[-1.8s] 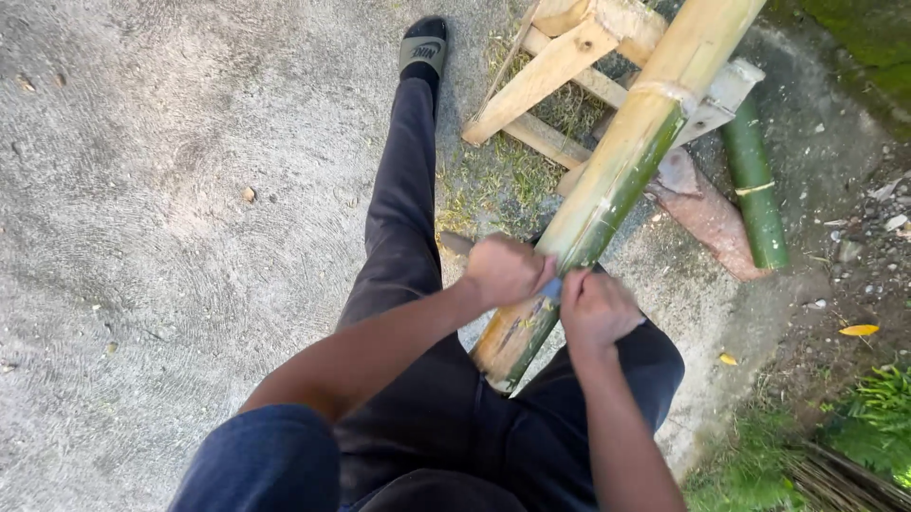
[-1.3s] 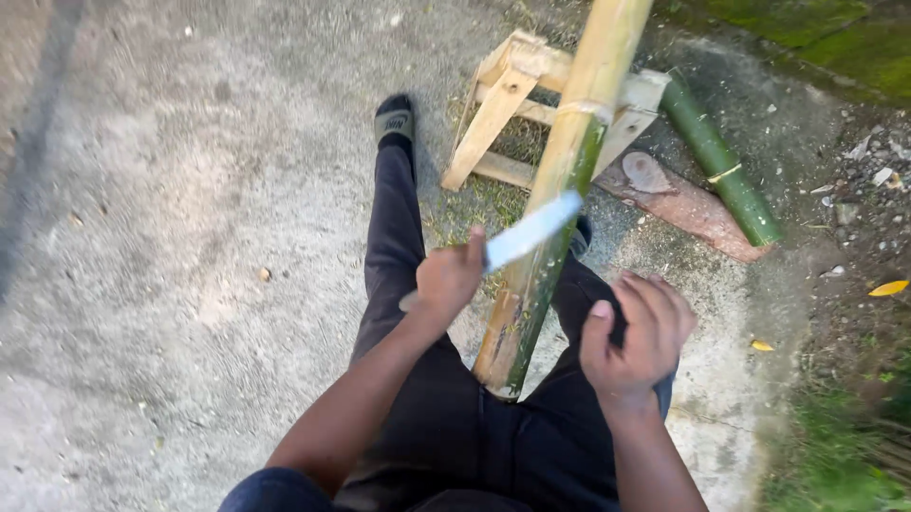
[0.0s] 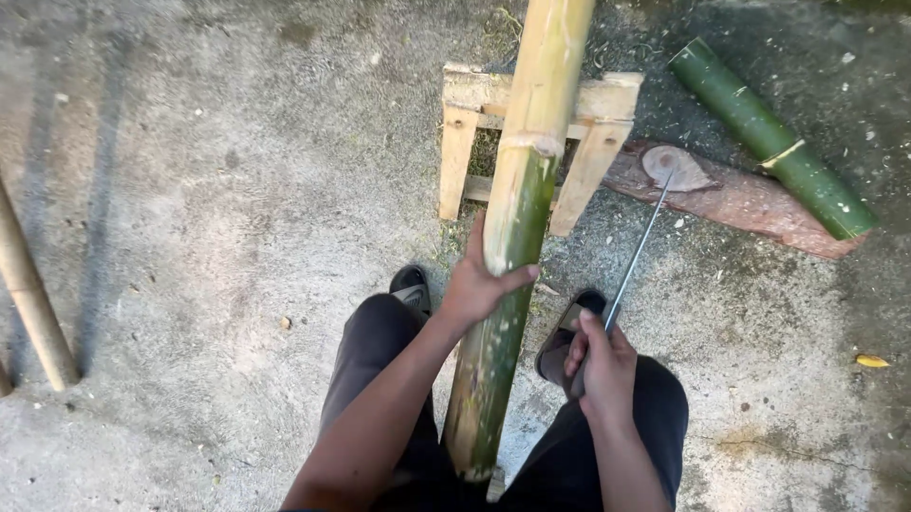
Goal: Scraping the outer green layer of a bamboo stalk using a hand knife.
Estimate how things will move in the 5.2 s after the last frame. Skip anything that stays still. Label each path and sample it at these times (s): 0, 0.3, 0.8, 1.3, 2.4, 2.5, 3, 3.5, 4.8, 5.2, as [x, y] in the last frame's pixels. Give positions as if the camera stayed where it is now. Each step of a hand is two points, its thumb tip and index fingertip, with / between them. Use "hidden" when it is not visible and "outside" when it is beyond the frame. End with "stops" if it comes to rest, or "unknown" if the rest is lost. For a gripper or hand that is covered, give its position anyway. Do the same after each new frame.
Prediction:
knife with a wooden handle: [619, 296] [602, 289] [589, 281] [551, 194] [560, 236] [594, 139] [558, 176] [564, 173] [555, 203] [573, 129]
long, partly scraped bamboo stalk: [518, 213] [535, 237] [560, 237] [556, 226] [567, 218] [567, 217] [568, 214] [568, 213] [566, 221] [570, 225]
left hand: [537, 272]/[476, 215] [512, 295]/[518, 265] [514, 286]/[526, 271] [513, 268]/[515, 253] [530, 269]/[521, 244] [528, 269]/[529, 250] [530, 265]/[524, 250] [522, 264]/[522, 249] [525, 264]/[523, 249] [529, 269]/[524, 250]
right hand: [586, 316]/[577, 327] [566, 329]/[563, 329] [566, 320]/[567, 320] [564, 214]/[600, 215] [573, 247]/[617, 230] [609, 167]/[652, 170] [576, 204]/[626, 197] [574, 203]/[626, 191] [575, 215]/[624, 194] [588, 156]/[649, 150]

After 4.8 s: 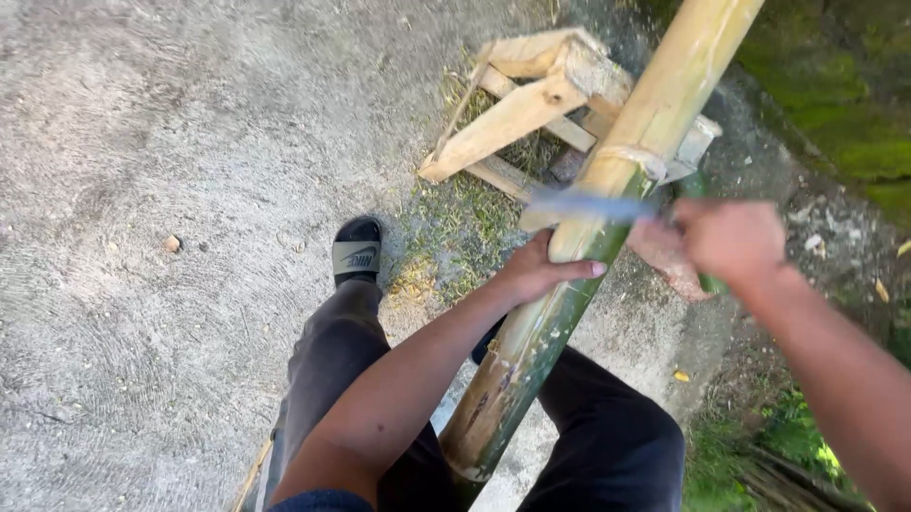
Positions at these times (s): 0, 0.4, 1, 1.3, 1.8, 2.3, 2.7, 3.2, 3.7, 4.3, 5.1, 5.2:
knife with a wooden handle: [623, 209] [684, 146] [689, 149] [680, 144] [645, 181] [628, 208] [665, 167] [641, 196] [611, 210] [706, 166] [665, 188] [741, 199]
right hand: [650, 234]/[695, 231] [697, 184]/[738, 201] [706, 182]/[751, 210] [695, 176]/[746, 205] [661, 207]/[711, 228] [651, 236]/[697, 238] [681, 197]/[718, 217] [638, 235]/[675, 246] [638, 237]/[653, 261] [685, 214]/[691, 249] [643, 228]/[652, 243] [716, 224]/[684, 261]

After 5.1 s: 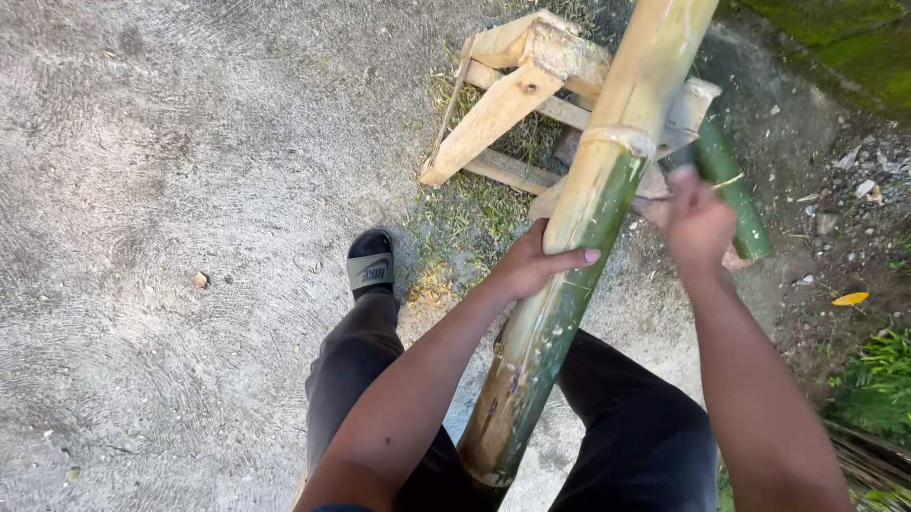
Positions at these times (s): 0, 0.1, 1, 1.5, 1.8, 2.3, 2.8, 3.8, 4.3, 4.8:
knife with a wooden handle: [678, 151] [766, 151] [639, 245] [644, 245] [643, 245] [645, 252] [651, 250] [618, 241] [593, 154] [592, 140]
long, partly scraped bamboo stalk: [595, 199] [595, 207] [595, 217] [593, 216] [593, 217] [594, 214] [575, 212] stops
left hand: [594, 256]/[561, 233] [592, 241]/[558, 226] [577, 236]/[557, 228] [551, 210]/[549, 224] [553, 210]/[551, 221] [542, 208]/[539, 215] [609, 274]/[613, 249] [595, 277]/[576, 264] [534, 172]/[514, 146] [565, 146]/[544, 101]
right hand: [655, 197]/[669, 212] [740, 183]/[708, 228] [611, 262]/[598, 287] [616, 260]/[602, 280] [619, 260]/[602, 282] [628, 262]/[602, 282] [642, 261]/[616, 279] [743, 229]/[750, 239] [627, 118]/[654, 151] [650, 109]/[655, 143]

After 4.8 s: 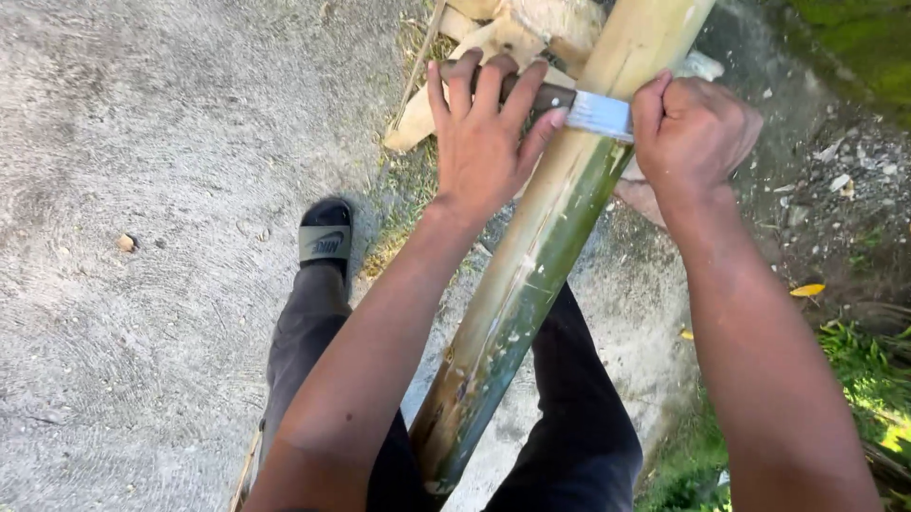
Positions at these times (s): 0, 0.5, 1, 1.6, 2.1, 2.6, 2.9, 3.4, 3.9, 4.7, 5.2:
knife with a wooden handle: [595, 112] [593, 110] [591, 119] [591, 123] [587, 126] [585, 128] [584, 163] [597, 104] [609, 90] [597, 94] [588, 111]
left hand: [562, 120]/[540, 62] [560, 111]/[536, 65] [558, 119]/[535, 72] [560, 121]/[535, 78] [569, 95]/[546, 94] [568, 92]/[541, 94] [570, 117]/[546, 117] [607, 52]/[556, 90] [619, 33]/[592, 57] [604, 30]/[564, 77] [589, 51]/[555, 97]
right hand: [666, 76]/[668, 119] [667, 78]/[665, 123] [663, 90]/[659, 131] [663, 91]/[656, 134] [653, 92]/[651, 135] [656, 90]/[650, 138] [642, 140]/[639, 177] [635, 52]/[647, 97] [652, 24]/[652, 59] [651, 48]/[645, 90] [637, 68]/[634, 103]

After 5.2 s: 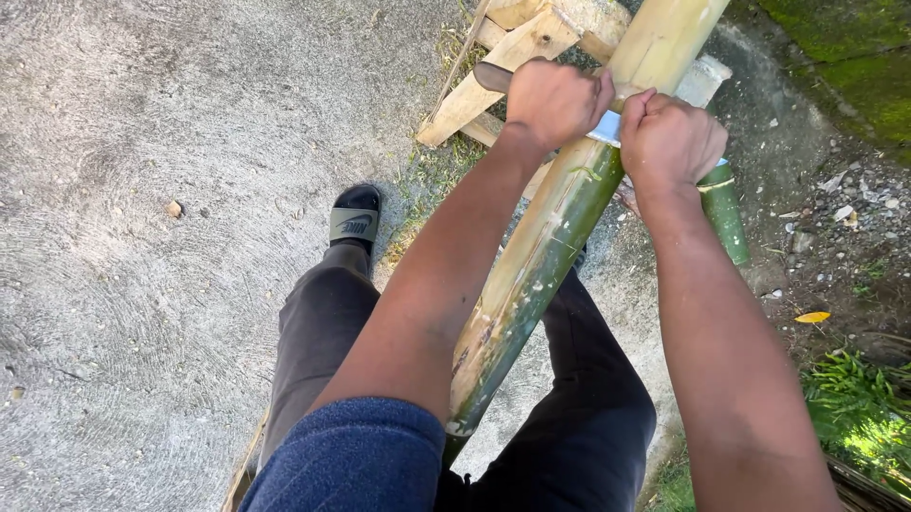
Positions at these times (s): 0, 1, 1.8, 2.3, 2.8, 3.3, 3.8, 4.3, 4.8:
knife with a wooden handle: [605, 127] [585, 161] [554, 227] [527, 273] [513, 286] [559, 197] [598, 111] [600, 127] [601, 120]
left hand: [609, 75]/[576, 113] [585, 114]/[556, 151] [550, 186]/[524, 215] [522, 237]/[501, 262] [510, 251]/[487, 275] [561, 154]/[531, 179] [607, 59]/[573, 87] [613, 82]/[576, 105] [618, 74]/[581, 99]
right hand: [649, 93]/[645, 124] [622, 126]/[622, 158] [585, 197]/[588, 222] [556, 247]/[560, 269] [541, 264]/[544, 285] [592, 166]/[596, 198] [640, 87]/[631, 117] [641, 102]/[632, 131] [645, 98]/[634, 124]

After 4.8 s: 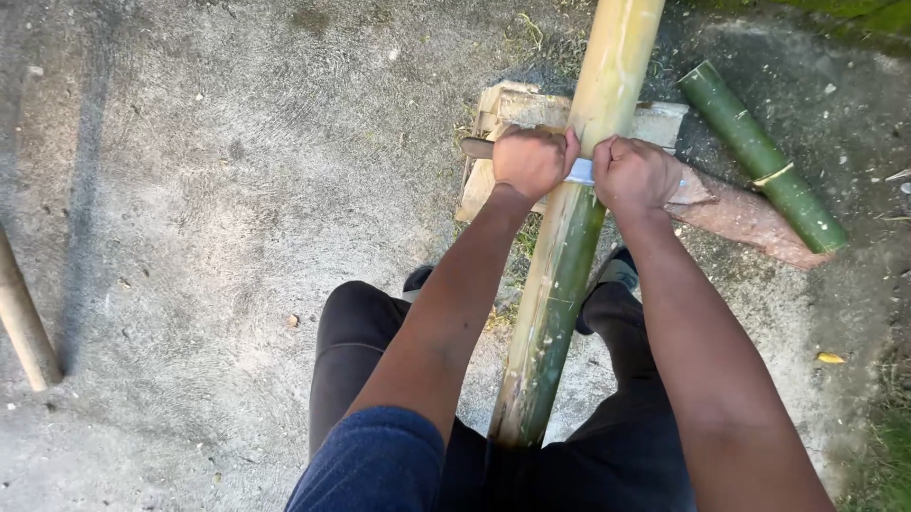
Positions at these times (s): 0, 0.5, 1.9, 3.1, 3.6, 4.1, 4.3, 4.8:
knife with a wooden handle: [578, 169] [581, 172] [582, 203] [564, 393] [556, 388] [595, 237] [601, 197] [599, 199]
left hand: [573, 131]/[554, 159] [574, 136]/[555, 164] [572, 168]/[556, 196] [557, 358]/[537, 374] [550, 357]/[527, 377] [595, 210]/[565, 229] [599, 166]/[568, 189] [601, 169]/[572, 194]
right hand: [609, 137]/[612, 159] [611, 139]/[613, 160] [608, 173]/[613, 197] [589, 372]/[595, 390] [577, 373]/[584, 385] [621, 212]/[630, 233] [630, 172]/[634, 190] [628, 174]/[630, 194]

